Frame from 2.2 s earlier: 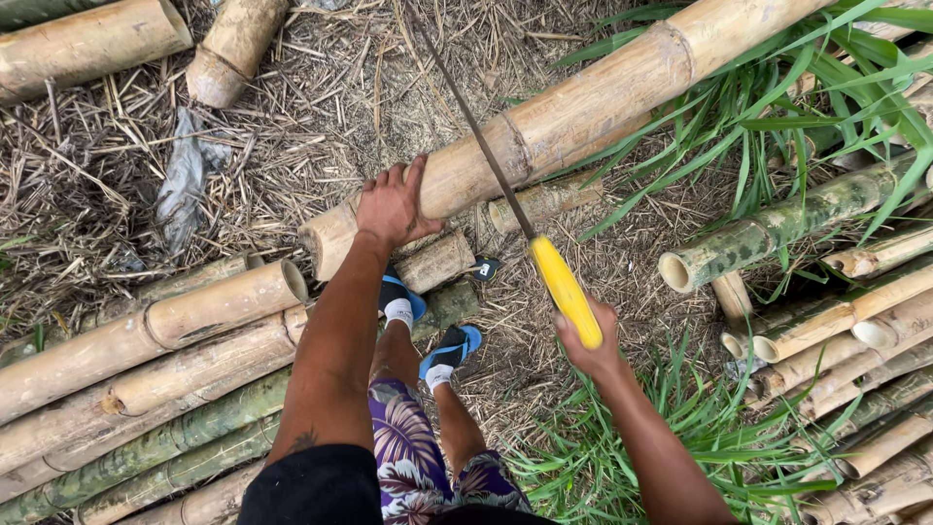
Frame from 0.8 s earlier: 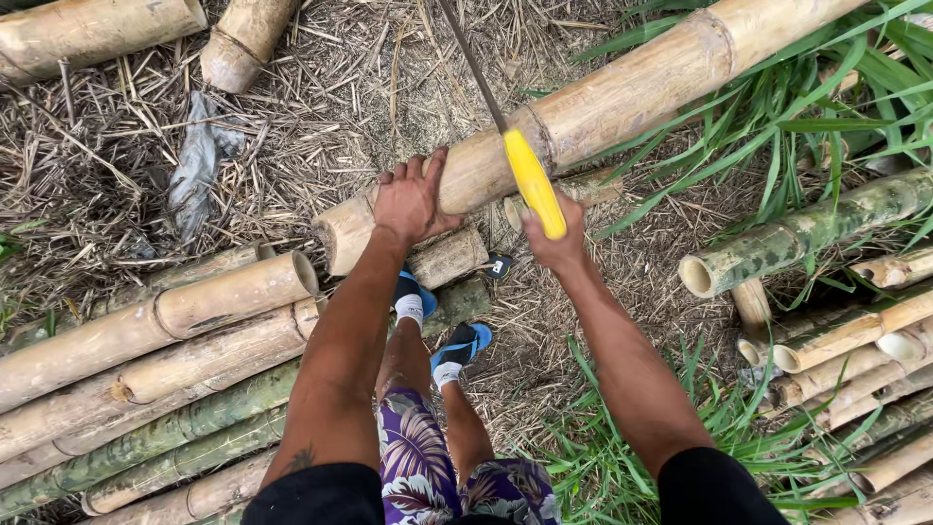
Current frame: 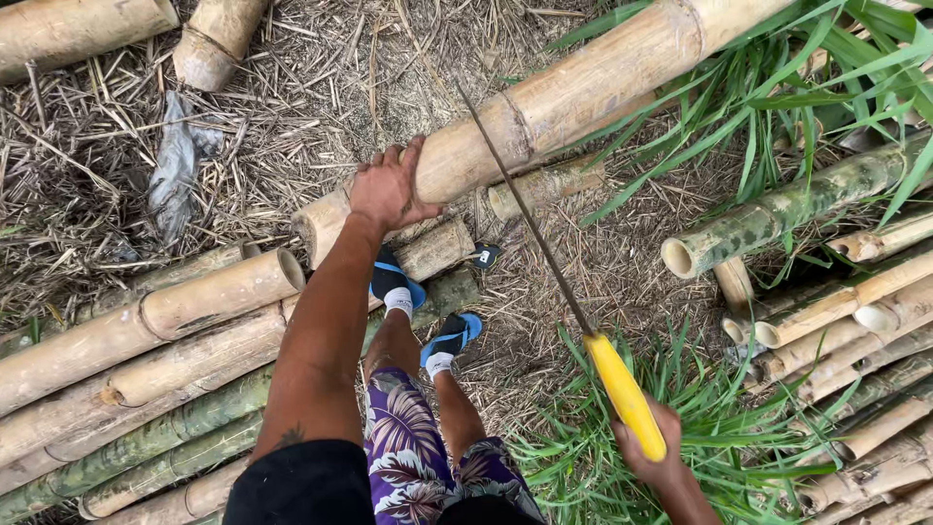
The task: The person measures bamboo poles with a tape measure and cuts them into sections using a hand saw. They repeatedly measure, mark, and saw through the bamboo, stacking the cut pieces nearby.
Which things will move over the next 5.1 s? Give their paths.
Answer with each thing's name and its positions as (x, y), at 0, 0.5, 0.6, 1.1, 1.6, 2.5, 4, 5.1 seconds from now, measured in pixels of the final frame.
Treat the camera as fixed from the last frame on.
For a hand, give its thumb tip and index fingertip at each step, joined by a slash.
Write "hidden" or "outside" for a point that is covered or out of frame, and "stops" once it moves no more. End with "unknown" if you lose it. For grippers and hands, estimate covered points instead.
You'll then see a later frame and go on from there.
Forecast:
hand saw with yellow handle: (598, 347) (573, 296) (607, 360) (604, 350) (595, 330) (512, 135) (519, 152) (543, 201)
left hand: (445, 219)/(416, 134) (446, 218)/(418, 133) (443, 218)/(417, 134) (446, 215)/(416, 133) (450, 210)/(424, 127) (453, 208)/(429, 122) (459, 210)/(432, 125) (454, 200)/(423, 119)
right hand: (616, 415)/(612, 399) (587, 360)/(588, 334) (622, 412)/(617, 392) (621, 421)/(616, 397) (611, 402)/(612, 371) (527, 216)/(531, 215) (540, 237)/(545, 231) (558, 278)/(561, 269)

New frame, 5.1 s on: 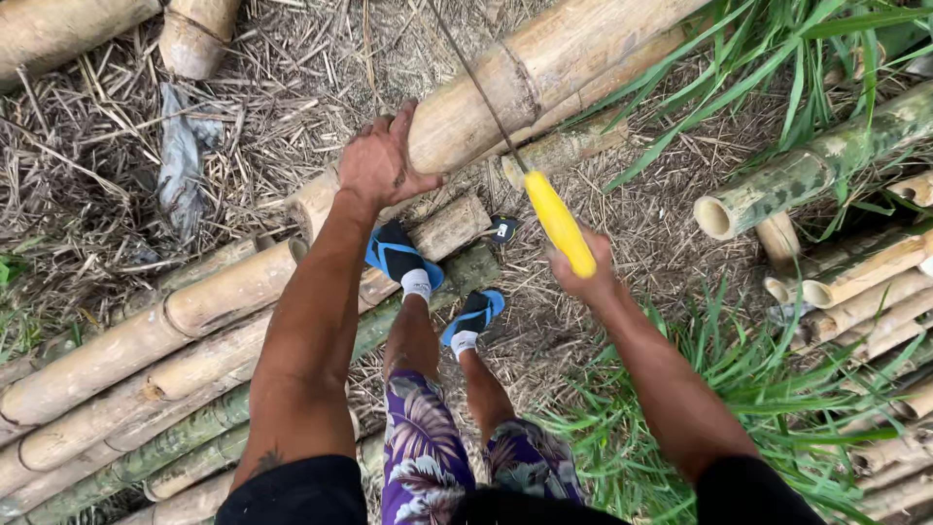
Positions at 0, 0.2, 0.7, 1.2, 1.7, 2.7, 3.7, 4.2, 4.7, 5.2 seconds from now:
hand saw with yellow handle: (536, 185) (539, 207) (511, 164) (504, 168) (485, 153) (501, 130) (510, 129) (526, 136) (547, 150) (553, 187)
long thick tan bamboo pole: (569, 52) (575, 61) (579, 46) (594, 39) (588, 36) (587, 36) (598, 25) (581, 36) (591, 42) outside
left hand: (444, 192)/(404, 110) (437, 189)/(402, 102) (434, 193)/(404, 106) (438, 203)/(403, 118) (431, 202)/(398, 116) (443, 189)/(404, 109) (455, 181)/(415, 98) (450, 176)/(413, 95) (462, 173)/(425, 93) (453, 172)/(414, 95)
right hand: (557, 265)/(560, 256) (565, 287)/(571, 280) (538, 253)/(543, 246) (527, 257)/(535, 250) (512, 240)/(519, 234) (530, 217)/(535, 211) (546, 225)/(552, 221) (557, 232)/(564, 228) (567, 233)/(574, 231) (570, 254)/(572, 242)

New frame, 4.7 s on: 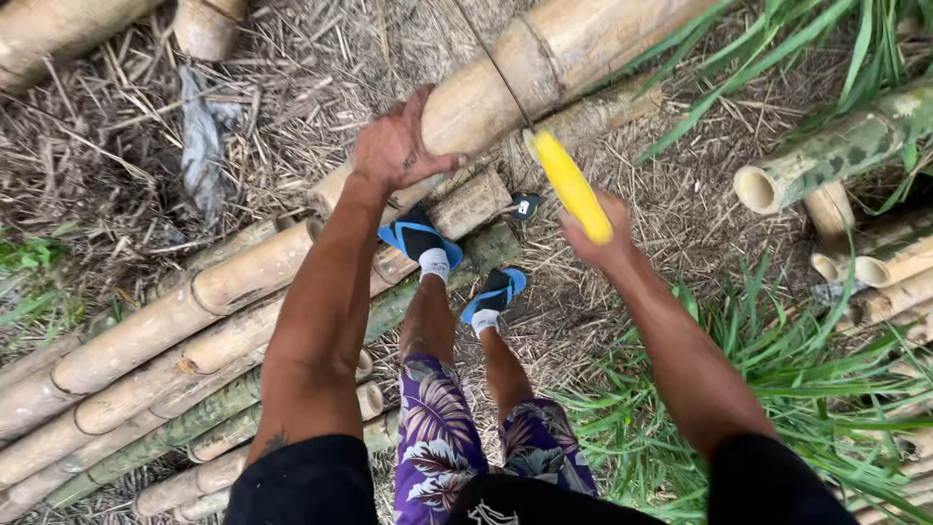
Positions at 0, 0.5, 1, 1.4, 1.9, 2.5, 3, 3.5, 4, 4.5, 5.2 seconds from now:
hand saw with yellow handle: (547, 146) (554, 183) (580, 209) (536, 122) (618, 216) (511, 126) (523, 123) (509, 124) (525, 142) (559, 190) (544, 139)
long thick tan bamboo pole: (590, 32) outside (595, 42) (597, 26) outside outside outside (588, 4) (567, 10) outside outside
left hand: (459, 172)/(422, 91) (450, 172)/(411, 94) (464, 196)/(428, 132) (364, 190)/(348, 194) (341, 209)/(328, 220) (450, 204)/(404, 123) (447, 198)/(399, 112) (429, 195)/(387, 113) (426, 193)/(384, 110) (432, 192)/(395, 108) (442, 188)/(407, 103)
right hand: (566, 232)/(575, 229) (572, 252)/(575, 239) (574, 201)/(578, 187) (553, 176)/(556, 157) (564, 181)/(570, 178) (536, 187)/(546, 188) (554, 217)/(559, 215) (549, 223)/(551, 219) (555, 232)/(554, 224) (579, 255)/(581, 246) (580, 233)/(582, 226)

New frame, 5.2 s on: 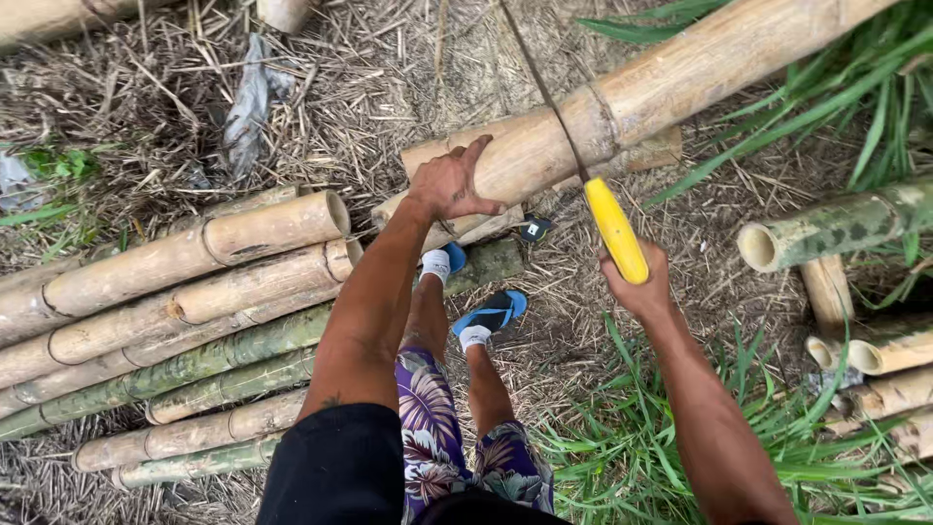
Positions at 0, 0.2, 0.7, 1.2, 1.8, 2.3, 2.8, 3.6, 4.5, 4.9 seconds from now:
hand saw with yellow handle: (598, 193) (677, 395) (654, 394) (642, 381) (670, 406) (677, 379) (624, 297) (626, 278) (653, 389) (583, 224)
long thick tan bamboo pole: (685, 73) (677, 83) (666, 89) (663, 87) (663, 83) (663, 80) (670, 76) (689, 57) (653, 73) (645, 67)
left hand: (498, 217)/(483, 137) (491, 223)/(476, 144) (480, 224)/(467, 145) (476, 221)/(462, 142) (480, 217)/(466, 136) (491, 214)/(475, 132) (492, 216)/(473, 133) (494, 207)/(475, 130) (480, 204)/(463, 128) (480, 205)/(457, 127)
right hand: (615, 283)/(617, 278) (684, 451)/(684, 428) (662, 443)/(660, 429) (653, 441)/(647, 427) (675, 459)/(671, 448) (680, 426)/(682, 405) (632, 363)/(636, 357) (635, 343)/(635, 328) (661, 447)/(660, 436) (599, 302)/(603, 293)

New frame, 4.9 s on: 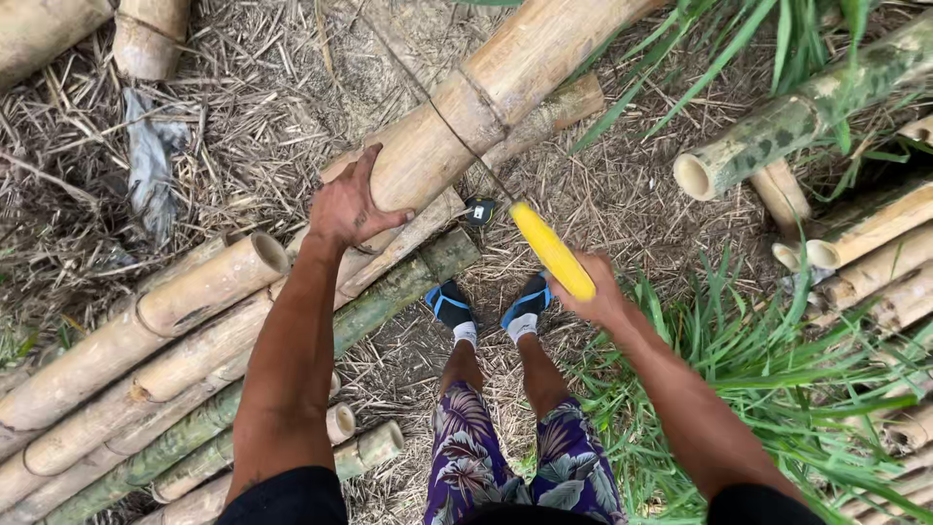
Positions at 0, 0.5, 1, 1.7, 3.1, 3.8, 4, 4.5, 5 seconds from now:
hand saw with yellow handle: (522, 214) (500, 179) (488, 171) (480, 153) (539, 238) (560, 250) (528, 177) (489, 138) (489, 138)
long thick tan bamboo pole: (539, 51) (533, 62) (531, 68) (515, 49) (541, 37) outside stops
short hollow bamboo section: hidden hidden hidden hidden hidden (396, 205) (439, 223) (532, 286) (737, 378)
left hand: (414, 220)/(372, 145) (413, 222)/(377, 146) (411, 217)/(373, 141) (411, 206)/(364, 114) (417, 207)/(380, 118) (417, 252)/(372, 166) (439, 268)/(400, 189) (508, 303)/(545, 249) (568, 287)/(571, 259)
right hand: (554, 287)/(556, 277) (540, 269)/(545, 264) (525, 240)/(526, 234) (506, 220)/(503, 213) (562, 302)/(560, 295) (572, 296)/(573, 274) (547, 265)/(547, 223) (530, 300)/(511, 295) (713, 404)/(704, 397)

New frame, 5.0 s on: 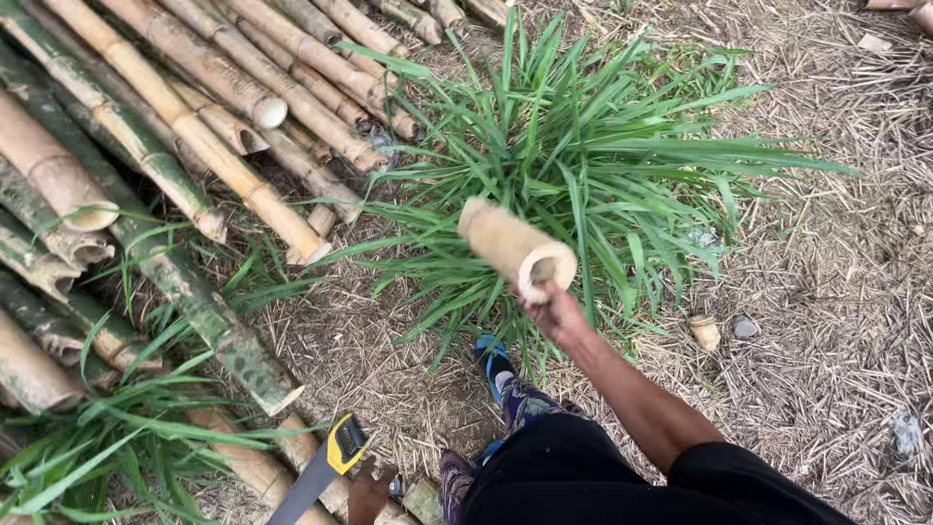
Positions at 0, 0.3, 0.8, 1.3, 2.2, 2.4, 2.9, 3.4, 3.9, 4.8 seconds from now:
small black tape measure: (397, 487) (397, 487) (397, 487) (397, 487) (397, 487) (397, 487) (397, 487) (397, 487) (397, 487) outside
left hand: (403, 455)/(376, 439) (412, 394)/(391, 384) (400, 435)/(379, 424) (358, 491)/(352, 479) outside outside outside outside outside outside
right hand: (543, 286)/(540, 281) (716, 51)/(739, 61) (488, 347)/(484, 343) (432, 342)/(437, 362) outside outside outside outside outside outside

